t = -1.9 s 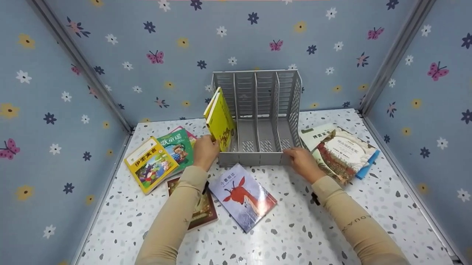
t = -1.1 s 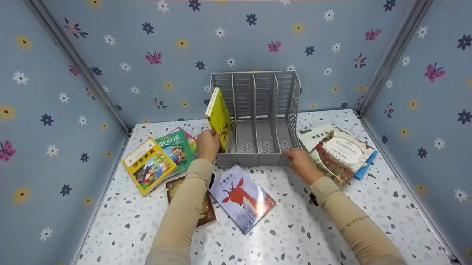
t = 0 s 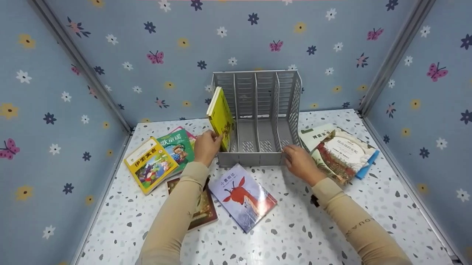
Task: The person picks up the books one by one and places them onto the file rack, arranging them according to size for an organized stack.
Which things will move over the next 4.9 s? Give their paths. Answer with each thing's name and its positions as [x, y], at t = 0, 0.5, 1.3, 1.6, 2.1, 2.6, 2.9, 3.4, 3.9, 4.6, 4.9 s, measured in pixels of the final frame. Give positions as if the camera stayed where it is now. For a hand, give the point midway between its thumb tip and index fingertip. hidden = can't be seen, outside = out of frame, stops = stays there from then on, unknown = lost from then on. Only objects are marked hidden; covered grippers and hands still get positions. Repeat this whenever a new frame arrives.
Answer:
left hand: [215, 133] [222, 142] [225, 151] stops
right hand: [279, 149] [271, 155] [259, 177] [257, 181] [254, 190] [251, 195] [249, 196] [250, 193] [248, 195] [248, 191] [250, 190]

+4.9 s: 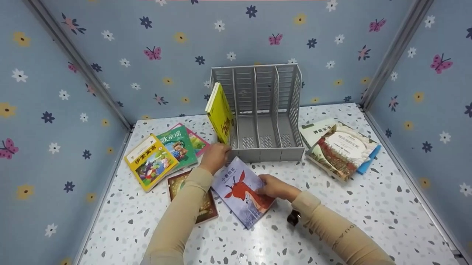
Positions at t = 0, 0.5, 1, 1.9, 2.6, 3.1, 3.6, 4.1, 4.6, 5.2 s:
purple book with red deer: [243, 192] [252, 191] [257, 184] [259, 163] [257, 163] [256, 164] [256, 164] [252, 158] [243, 145] [233, 126]
left hand: [226, 148] [226, 147] [225, 140] [231, 137] [238, 143] [238, 145] [239, 144] [234, 140] [224, 128] [213, 113]
right hand: [250, 187] [258, 184] [265, 178] [268, 161] [267, 161] [267, 163] [267, 164] [269, 157] [282, 142] [280, 144]

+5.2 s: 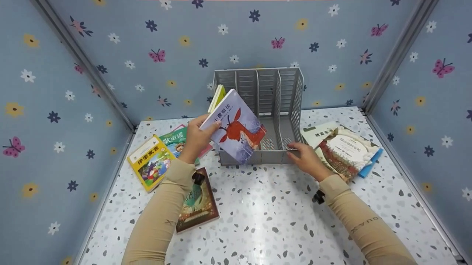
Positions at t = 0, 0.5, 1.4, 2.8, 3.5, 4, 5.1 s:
purple book with red deer: [235, 127] [233, 114] [240, 111] [244, 116] [238, 109] [243, 119] [243, 120]
left hand: [216, 114] [216, 105] [229, 106] [237, 117] [234, 115] stops

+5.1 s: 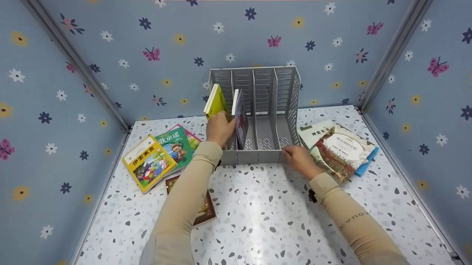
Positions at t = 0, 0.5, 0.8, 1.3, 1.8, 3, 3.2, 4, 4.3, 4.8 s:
brown book with green oval: [202, 205] [202, 205] [202, 205] [202, 205] [202, 205] [202, 205] [202, 205] [197, 195] stops
left hand: [227, 116] [222, 118] [220, 121] [212, 133] [207, 148] [192, 170] [192, 172] [191, 175] [191, 174] [191, 179]

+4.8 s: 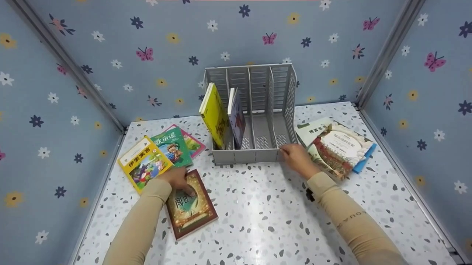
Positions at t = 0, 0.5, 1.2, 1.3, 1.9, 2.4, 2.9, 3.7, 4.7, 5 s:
brown book with green oval: [190, 204] [189, 203] [190, 204] [190, 205] [195, 210] [205, 206] [213, 197] [235, 177] [251, 152] [255, 152]
left hand: [188, 180] [187, 182] [186, 178] [186, 179] [190, 181] [201, 177] [203, 171] [215, 155] [224, 138] [225, 139]
right hand: [274, 146] [274, 146] [274, 146] [274, 146] [274, 146] [274, 145] [274, 147] [263, 139] [246, 163] [248, 154]

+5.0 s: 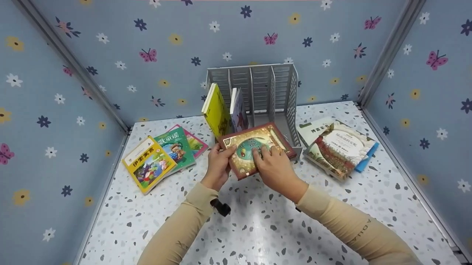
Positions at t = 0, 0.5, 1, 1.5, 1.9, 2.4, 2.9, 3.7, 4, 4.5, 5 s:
brown book with green oval: [257, 151] [259, 154] [258, 153] [253, 136] [251, 121] [257, 106] [256, 104] [253, 113] [249, 114] [242, 118] [239, 123]
left hand: [227, 139] [230, 141] [231, 139] [225, 131] [226, 140] [226, 144] [223, 148] stops
right hand: [250, 153] [253, 152] [252, 153] [253, 140] [256, 124] [253, 118] [249, 117] [245, 124] [242, 125] [239, 125] [234, 130]

